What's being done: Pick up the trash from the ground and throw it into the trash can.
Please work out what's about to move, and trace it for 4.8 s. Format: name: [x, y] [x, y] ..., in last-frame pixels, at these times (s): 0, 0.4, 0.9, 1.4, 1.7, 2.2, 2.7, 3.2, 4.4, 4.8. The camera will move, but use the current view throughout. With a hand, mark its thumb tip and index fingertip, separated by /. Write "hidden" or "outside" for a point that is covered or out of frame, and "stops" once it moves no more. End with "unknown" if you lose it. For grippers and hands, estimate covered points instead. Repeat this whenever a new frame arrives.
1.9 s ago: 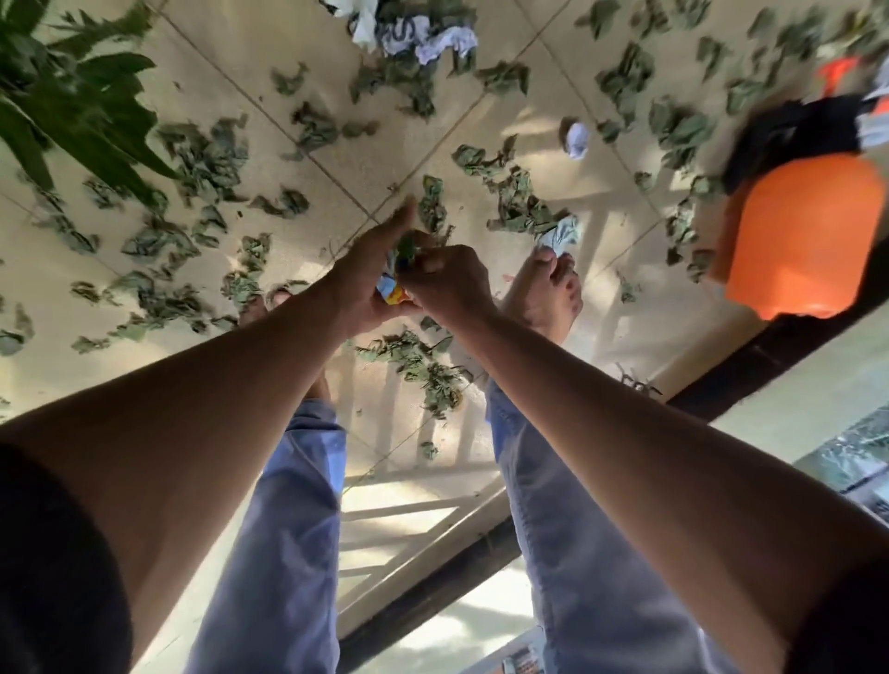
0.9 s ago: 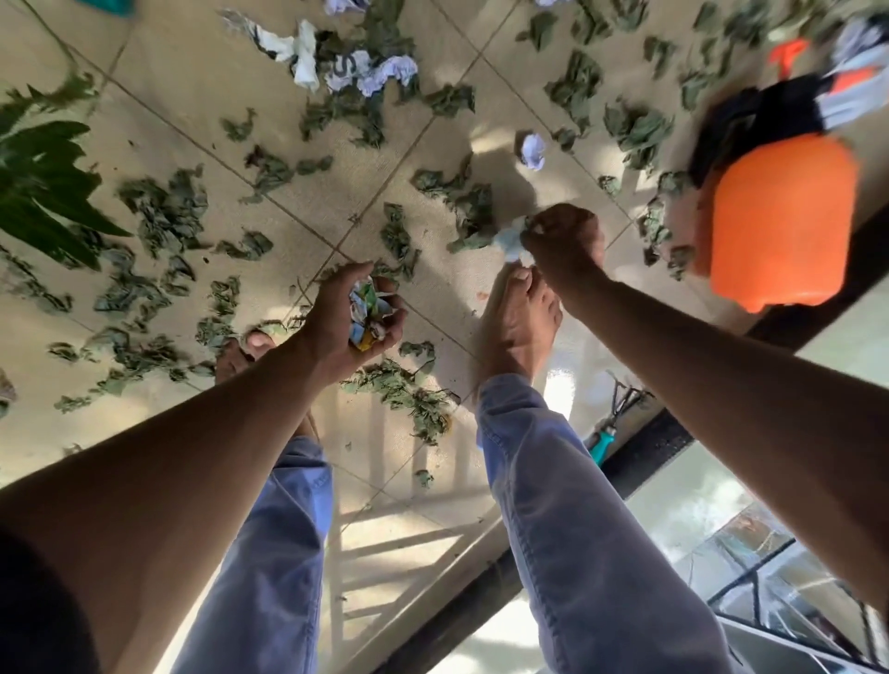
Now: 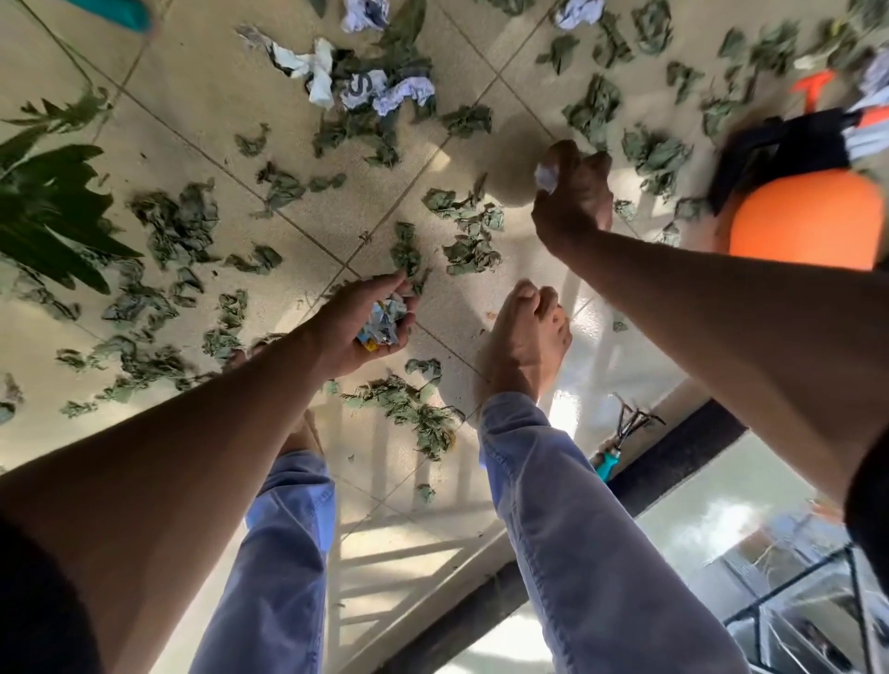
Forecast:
bunch of crumpled wrappers and paper scraps: [382, 322] [370, 311] [309, 293] [276, 316] [275, 313] [303, 301] [289, 315] [280, 279] [294, 305] [293, 297]
small crumpled white paper ball: [546, 177] [436, 233] [312, 279] hidden hidden hidden hidden hidden hidden hidden
crumpled lavender-white paper strip: [404, 93] [404, 93] [404, 93] [374, 70] [398, 93] [344, 201] [287, 303] hidden hidden hidden
left hand: [407, 281]/[407, 293] [385, 263]/[395, 280] [320, 248]/[327, 262] [291, 270]/[295, 286] [291, 266]/[296, 283] [304, 246]/[322, 268] [287, 257]/[302, 279] [280, 228]/[282, 249] [291, 254]/[297, 277] [293, 245]/[303, 269]
right hand: [561, 198]/[552, 166] [432, 237]/[447, 219] [379, 201]/[359, 197] [426, 101]/[401, 50] [437, 99]/[411, 68] [354, 225]/[353, 213] [298, 270]/[276, 279] [378, 97]/[350, 68] [317, 167]/[302, 158] [320, 105]/[313, 86]

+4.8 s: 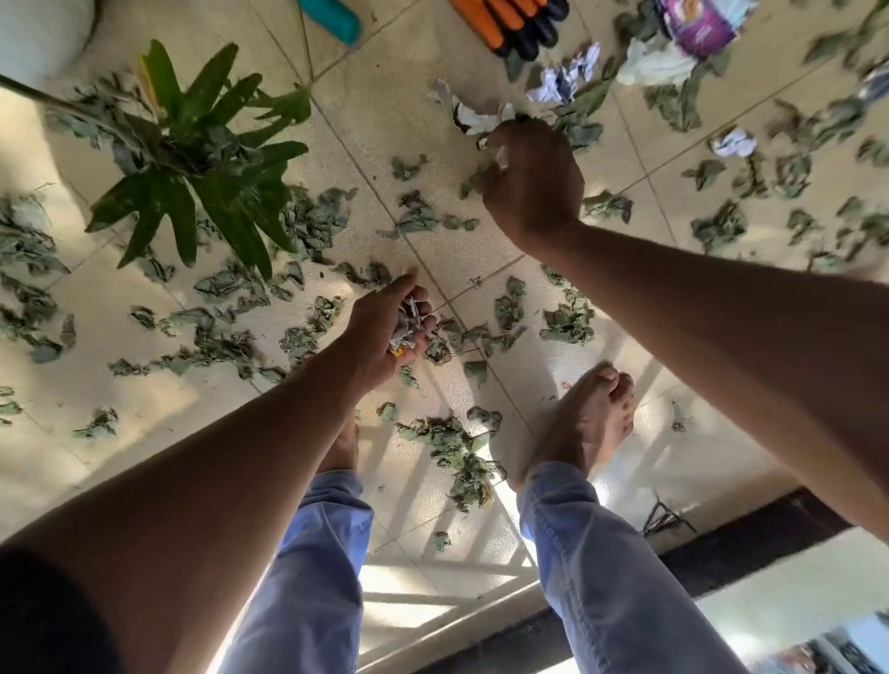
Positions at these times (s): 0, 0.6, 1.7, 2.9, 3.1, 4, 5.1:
bunch of crumpled wrappers and paper scraps: [407, 325] [404, 296] [467, 250] [576, 283] [614, 315] [877, 293] [707, 163]
twisted white paper scrap: [479, 121] [471, 291] [468, 242] hidden hidden hidden hidden
crumpled bluish printed paper: [564, 78] [564, 78] [564, 78] [565, 259] [584, 299] hidden hidden
left hand: [421, 277]/[426, 302] [420, 248]/[427, 269] [497, 207]/[482, 220] [597, 230]/[653, 269] [655, 241]/[678, 282] outside [762, 149]/[741, 156]
right hand: [498, 163]/[493, 143] [496, 299]/[488, 275] [551, 132]/[542, 120] [592, 249]/[613, 251] [649, 264]/[642, 265] outside [822, 183]/[804, 172]

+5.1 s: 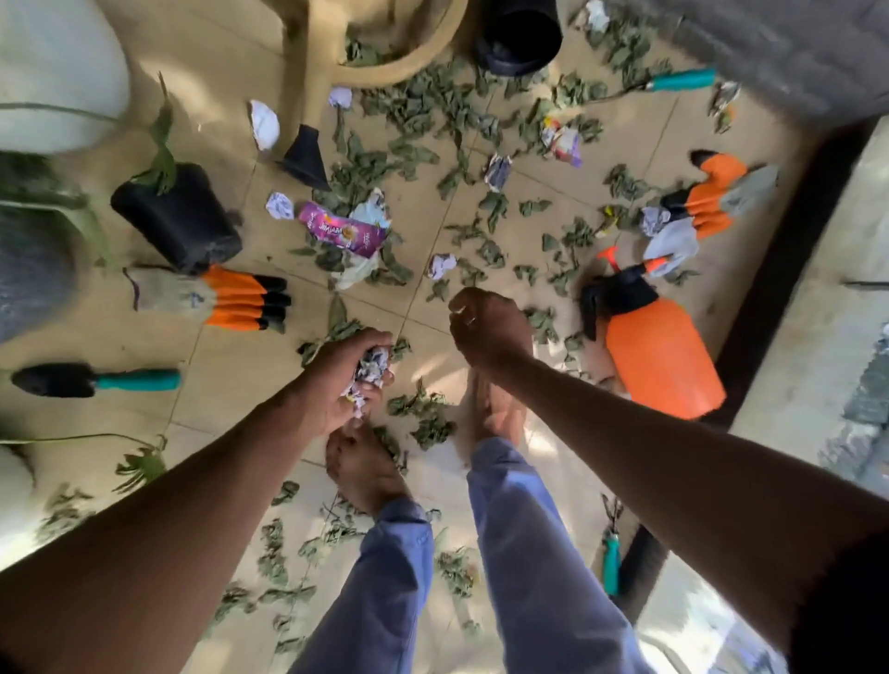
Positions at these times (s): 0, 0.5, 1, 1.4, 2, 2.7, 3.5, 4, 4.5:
bunch of crumpled wrappers and paper scraps: [367, 377] [360, 367] [362, 355] [366, 346] [343, 371] [365, 364] [343, 359] [344, 376] [337, 364]
crumpled lavender-white paper wad: [442, 265] [437, 273] [391, 304] [369, 335] hidden hidden hidden hidden hidden
purple plastic packet: [340, 229] [340, 229] [340, 229] [340, 229] [343, 242] [354, 283] [348, 353] [351, 369] [347, 363]
crumpled off-white tissue: [357, 270] [357, 270] [357, 270] [357, 270] [357, 270] [357, 270] [357, 270] [350, 272] [341, 332]
left hand: [396, 341]/[383, 359] [381, 334]/[369, 348] [366, 316]/[367, 328] [373, 309]/[375, 318] [346, 341]/[345, 348] [369, 328]/[370, 332] [347, 320]/[345, 326] [346, 334]/[352, 336] [331, 319]/[351, 322]
right hand: [459, 313]/[450, 307] [454, 275]/[435, 256] [399, 299]/[395, 293] [370, 314]/[373, 315] [372, 242]/[384, 245] [388, 294]/[398, 296] [361, 321]/[344, 323] [371, 270]/[356, 264] [349, 337]/[352, 326]

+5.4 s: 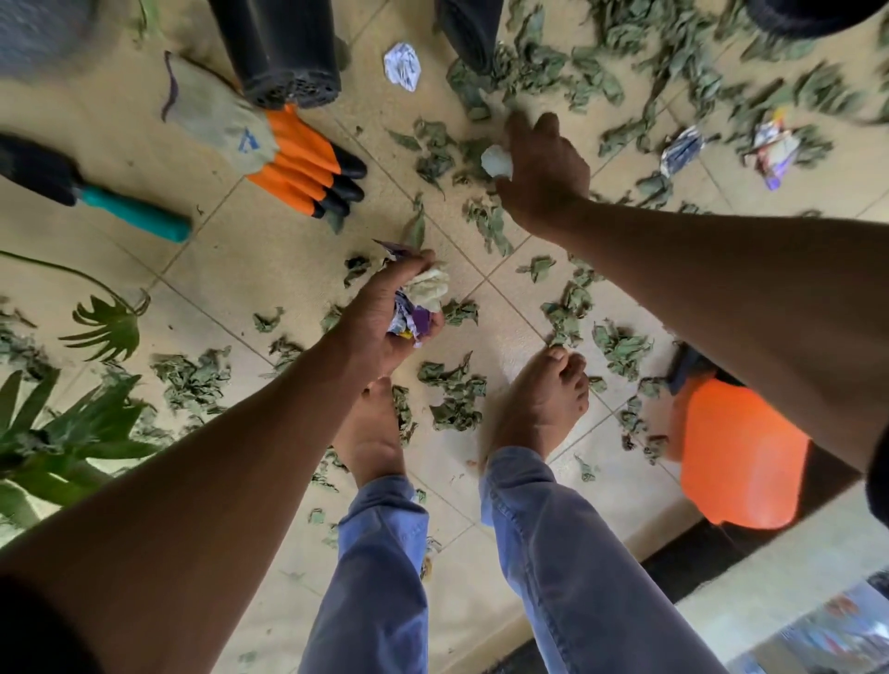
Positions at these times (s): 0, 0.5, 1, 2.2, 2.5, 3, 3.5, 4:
bunch of crumpled wrappers and paper scraps: [414, 306] [419, 316] [397, 343] [370, 293] [364, 275] [377, 291] [524, 350] [637, 331]
purple plastic packet: [415, 318] [423, 332] [395, 367] [366, 310] [366, 291] [384, 306] [534, 303] [686, 299]
crumpled off-white tissue: [426, 286] [432, 300] [413, 333] hidden hidden hidden hidden hidden
crumpled light blue packet: [497, 161] [529, 199] [534, 251] [380, 262] [380, 243] [382, 244] hidden hidden
crumpled white lined paper ball: [401, 65] [401, 65] [401, 65] [401, 65] [401, 65] [407, 164] [516, 338] [627, 335]
left hand: [435, 264]/[432, 267] [443, 273]/[440, 276] [422, 304]/[418, 311] [387, 244]/[388, 259] [386, 228]/[384, 238] [387, 231]/[401, 247] [569, 278]/[583, 321] [668, 319]/[655, 330]
right hand: [514, 176]/[517, 128] [542, 210]/[539, 211] [538, 261]/[548, 267] [433, 223]/[422, 198] [420, 128]/[383, 71] [400, 185]/[420, 144] [548, 343]/[535, 342] [727, 368]/[709, 347]

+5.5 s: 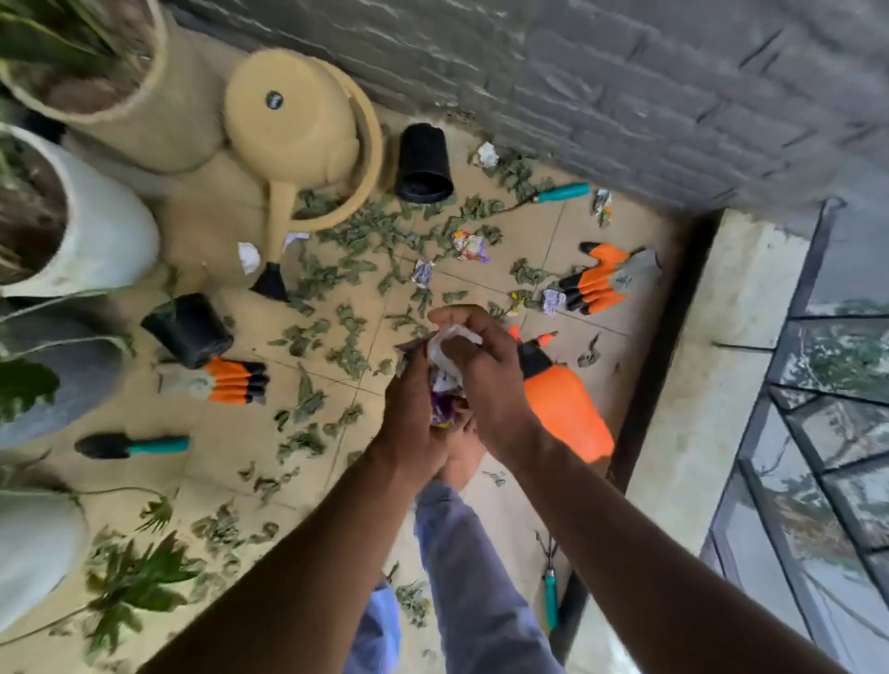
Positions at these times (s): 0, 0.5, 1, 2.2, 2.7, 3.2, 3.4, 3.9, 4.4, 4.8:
bunch of crumpled wrappers and paper scraps: hidden [328, 462] outside outside outside outside outside outside hidden hidden
white tissue sheet: [451, 347] [311, 431] outside outside outside outside outside outside hidden hidden
right hand: [447, 346]/[429, 331] [215, 495]/[205, 485] outside outside outside outside outside outside outside outside

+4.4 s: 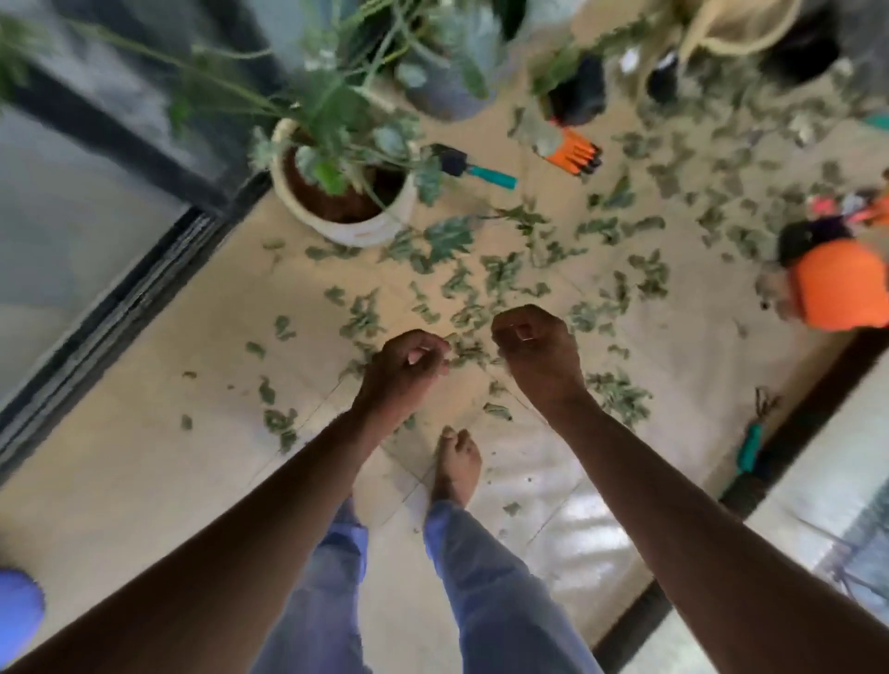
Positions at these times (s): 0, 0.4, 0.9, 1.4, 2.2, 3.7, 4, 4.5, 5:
crumpled printed paper ball: [848, 199] [848, 199] [848, 199] [848, 199] [848, 199] [724, 194] [743, 169] [716, 166] [715, 179]
small yellow wrapper: hidden hidden hidden [819, 185] [819, 185] [840, 154] [814, 128] [761, 134] [760, 141]
crumpled multicoloured wrapper: [799, 129] [799, 129] [799, 129] [799, 129] [799, 129] [799, 129] [799, 129] [793, 121] [817, 122]
left hand: [449, 346]/[453, 352] [611, 288]/[621, 294] [710, 177]/[700, 193] [818, 115]/[818, 123] [850, 154]/[850, 162] [789, 150]/[788, 157] [811, 108]/[813, 126] [777, 120]/[784, 123] [772, 125]/[781, 131]
right hand: [496, 333]/[491, 331] [646, 301]/[637, 300] [767, 169]/[766, 172] [863, 109]/[853, 123] [880, 189]/[876, 189] [849, 157]/[851, 153] [832, 138]/[841, 130] [816, 139]/[807, 119] [827, 118]/[826, 123]

